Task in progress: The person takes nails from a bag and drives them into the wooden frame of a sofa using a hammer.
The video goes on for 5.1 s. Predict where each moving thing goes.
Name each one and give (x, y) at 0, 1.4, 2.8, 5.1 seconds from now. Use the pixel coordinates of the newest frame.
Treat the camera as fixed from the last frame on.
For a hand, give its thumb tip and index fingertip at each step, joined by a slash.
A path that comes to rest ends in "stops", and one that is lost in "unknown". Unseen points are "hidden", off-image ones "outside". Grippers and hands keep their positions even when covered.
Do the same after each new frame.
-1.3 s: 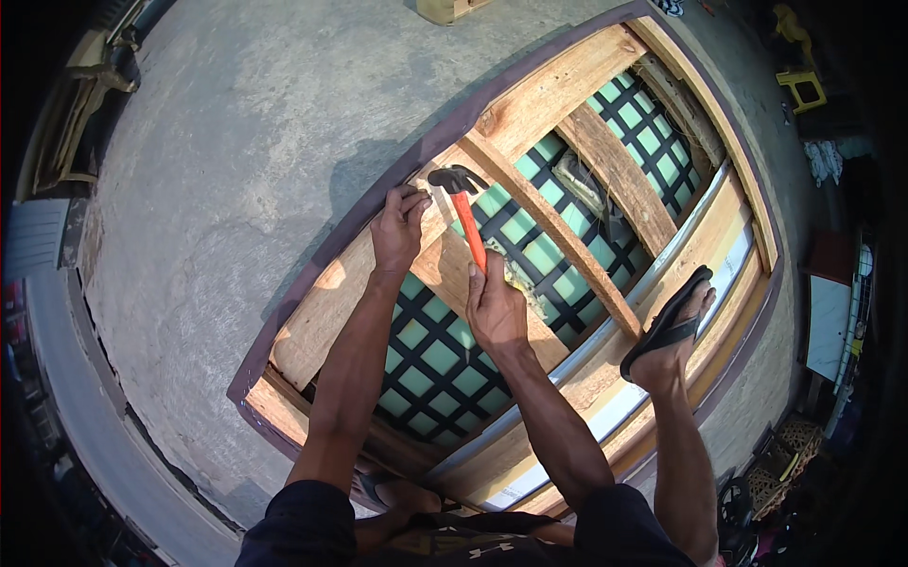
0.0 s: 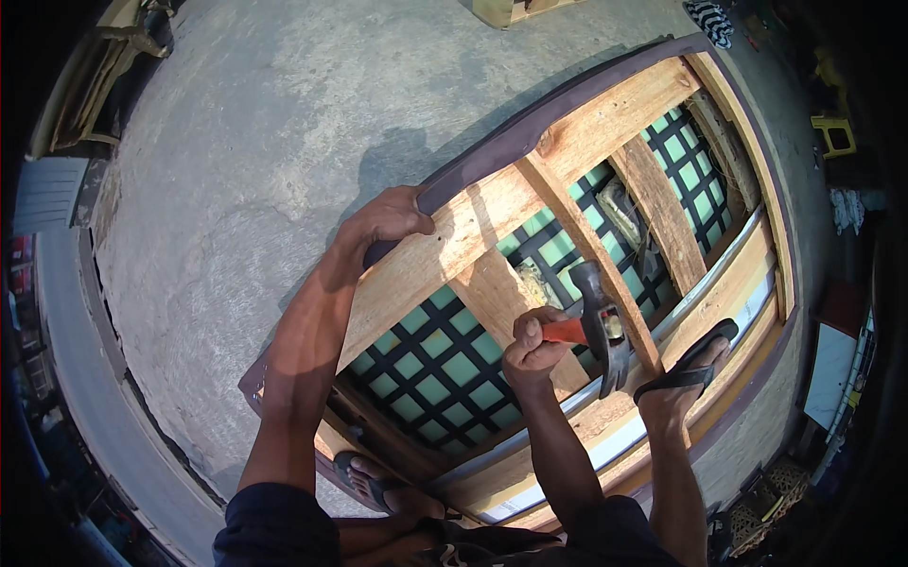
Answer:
claw hammer with orange handle: (570, 330) (793, 280) hidden (764, 62)
left hand: (422, 230)/(430, 201) (343, 254)/(337, 236) unknown
right hand: (507, 308)/(517, 294) (804, 313)/(807, 322) unknown

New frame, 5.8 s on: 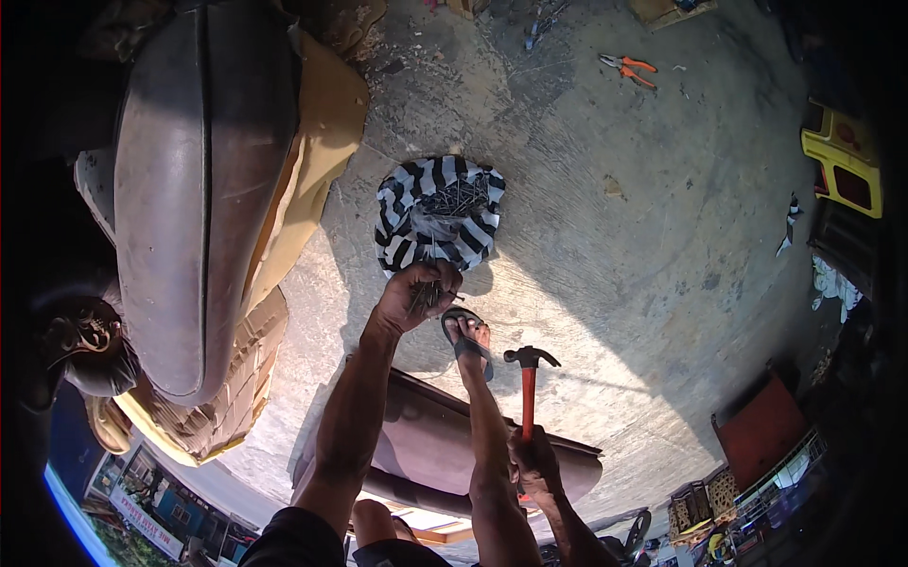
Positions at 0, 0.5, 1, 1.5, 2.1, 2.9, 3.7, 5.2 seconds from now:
claw hammer with orange handle: (528, 401) (439, 177) (481, 169) outside outside outside outside outside
handful of metal nails: (424, 296) (423, 367) (406, 387) (423, 566) outside outside outside outside
left hand: (427, 269)/(436, 281) (426, 345)/(426, 354) (405, 374)/(417, 371) (390, 564)/(389, 548) outside outside outside outside
right hand: (511, 440)/(516, 439) (446, 197)/(456, 180) (494, 197)/(499, 197) outside outside outside outside outside

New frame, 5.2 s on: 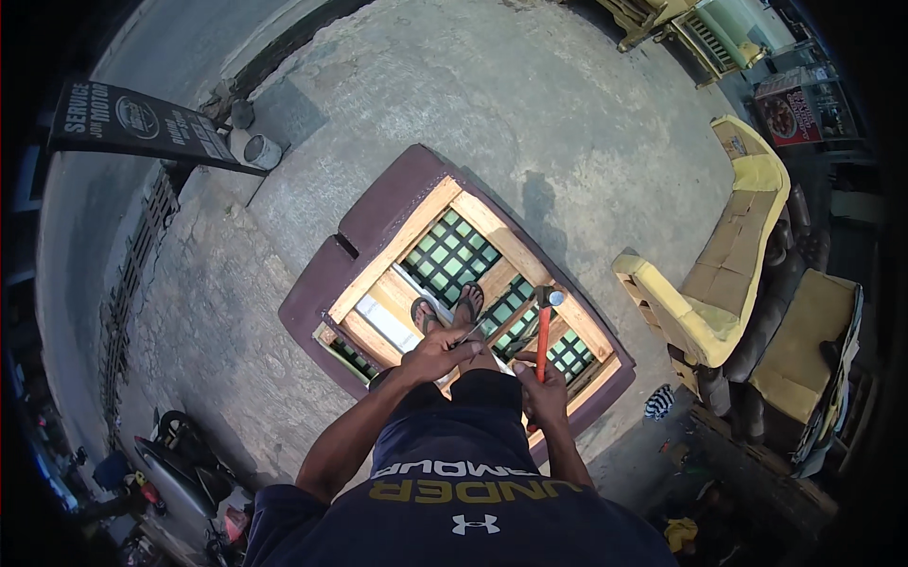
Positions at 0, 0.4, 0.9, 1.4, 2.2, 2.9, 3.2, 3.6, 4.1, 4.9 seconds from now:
claw hammer with orange handle: (543, 340) (555, 302) (536, 283) (527, 269) (527, 260) (529, 260) (525, 254) (527, 254) (528, 258) (530, 267)
handful of metal nails: (465, 337) (492, 313) (499, 269) (508, 261) (515, 245) (509, 246) (507, 249) (493, 238) (470, 239) (466, 249)
left hand: (478, 346)/(483, 347) (503, 316)/(504, 318) (503, 276)/(502, 280) (514, 267)/(515, 269) (521, 246)/(520, 243) (512, 248)/(514, 244) (501, 253)/(510, 250) (489, 236)/(492, 235) (476, 238)/(475, 243) (473, 249)/(475, 252)
right hand: (516, 366)/(517, 363) (526, 316)/(526, 322) (518, 290)/(519, 292) (514, 278)/(520, 278) (526, 278)/(532, 271) (527, 282)/(535, 268) (523, 270)/(531, 261) (523, 273)/(531, 264) (530, 276)/(534, 271) (531, 283)/(537, 280)

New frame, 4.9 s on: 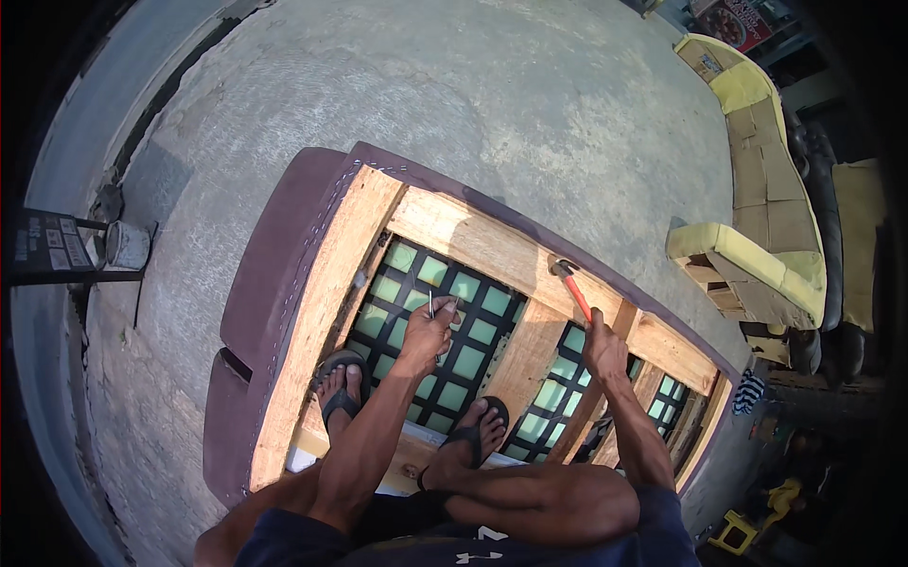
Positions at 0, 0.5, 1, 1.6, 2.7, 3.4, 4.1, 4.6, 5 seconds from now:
claw hammer with orange handle: (577, 295) (584, 306) (552, 327) (553, 333) (553, 333) (543, 328) (501, 316) (445, 245) (433, 234)
handful of metal nails: (437, 308) (426, 308) (452, 322) (444, 329) (407, 250) (359, 86) (389, 176) (390, 197) (392, 197)
left hand: (453, 304)/(459, 307) (441, 298)/(445, 300) (465, 306)/(468, 307) (433, 285)/(442, 287) (433, 250)/(427, 265) (385, 99)/(369, 118) (401, 182)/(401, 185) (383, 202)/(402, 192) (379, 199)/(399, 192)
right hand: (590, 324)/(597, 313) (578, 328)/(585, 319) (536, 350)/(535, 350) (457, 360)/(463, 349) (510, 322)/(519, 310) (525, 348)/(538, 341) (502, 364)/(508, 350) (412, 266)/(420, 268) (391, 261)/(416, 256)

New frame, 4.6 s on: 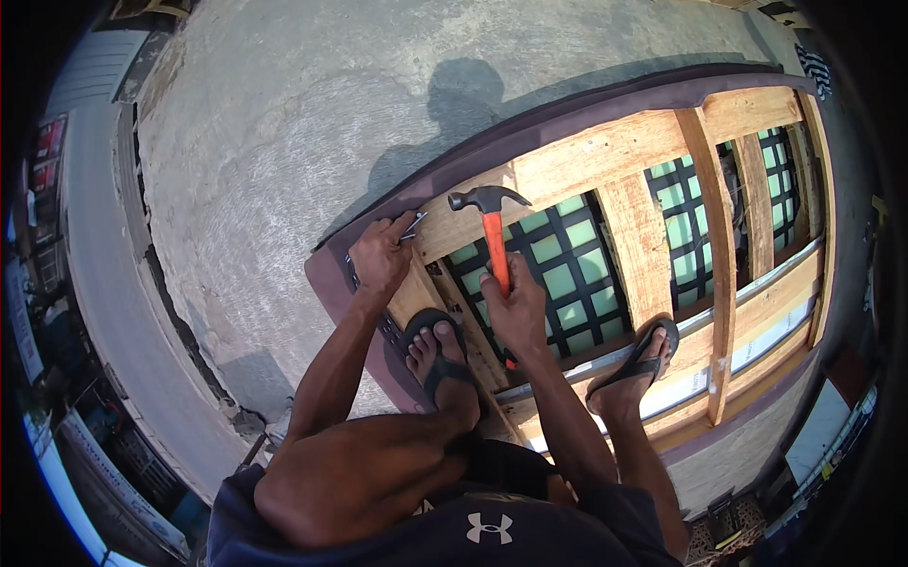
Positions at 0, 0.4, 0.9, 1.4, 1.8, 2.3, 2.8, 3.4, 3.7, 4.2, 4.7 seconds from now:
claw hammer with orange handle: (495, 248) (477, 253) (466, 253) (481, 251) (483, 257) (570, 304) (468, 260) (450, 263) (453, 266) (532, 340) (446, 257)
handful of metal nails: (409, 228) (410, 224) (407, 229) (391, 235) (374, 188) (374, 188) (374, 191) (381, 186) (376, 189) (380, 177) (362, 189)
left hand: (409, 238)/(413, 214) (404, 236)/(411, 214) (406, 239)/(412, 214) (393, 237)/(394, 222) (388, 190)/(379, 209) (389, 190)/(377, 211) (390, 193)/(375, 206) (396, 187)/(384, 204) (389, 185)/(378, 199) (390, 172)/(388, 199) (368, 176)/(368, 184)
right hand: (488, 277)/(495, 267) (469, 293)/(482, 261) (458, 289)/(464, 265) (473, 287)/(480, 263) (480, 293)/(485, 270) (504, 305)/(509, 282) (461, 303)/(466, 288) (456, 293)/(462, 283) (465, 283)/(469, 273) (479, 304)/(482, 282) (445, 277)/(453, 275)

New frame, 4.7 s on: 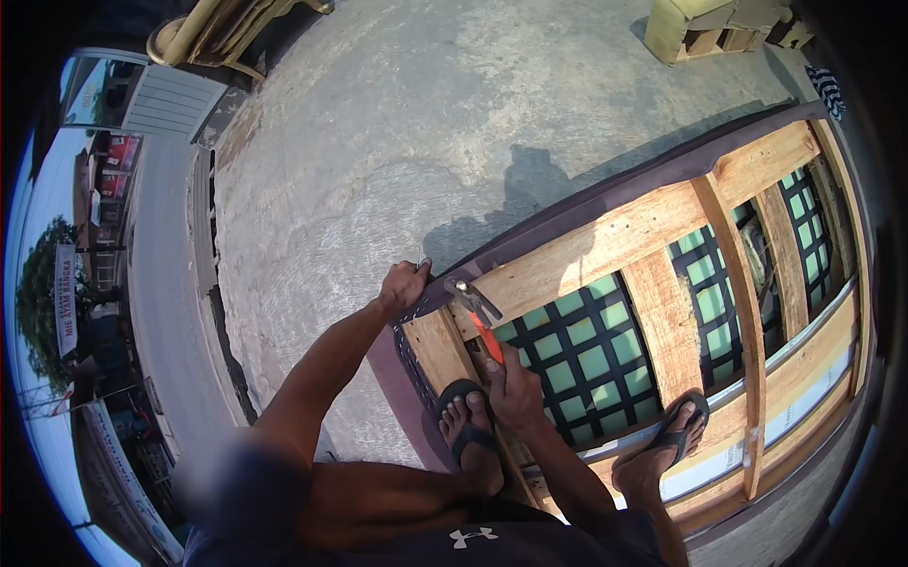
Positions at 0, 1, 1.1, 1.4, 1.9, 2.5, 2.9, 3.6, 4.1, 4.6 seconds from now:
claw hammer with orange handle: (485, 332) (477, 333) (473, 333) (488, 329) (493, 293) (513, 297) (525, 294) (453, 361) (520, 323) (508, 347)
handful of metal nails: (421, 266) (425, 267) (419, 267) (427, 259) (417, 340) (449, 352) (471, 339) (433, 376) (435, 374) (402, 356)
left hand: (427, 255)/(428, 263) (434, 257)/(426, 276) (431, 258)/(424, 277) (435, 252)/(428, 269) (387, 286)/(418, 304) (415, 307)/(440, 301) (437, 300)/(470, 286) (407, 343)/(421, 344) (448, 361)/(468, 363) (411, 344)/(423, 347)
right hand: (486, 351)/(494, 350) (490, 369)/(500, 357) (487, 367)/(497, 355) (497, 356)/(508, 357) (470, 340)/(475, 336) (486, 341)/(496, 345) (493, 329)/(505, 331) (455, 391)/(469, 387) (491, 358)/(495, 372) (505, 369)/(501, 387)

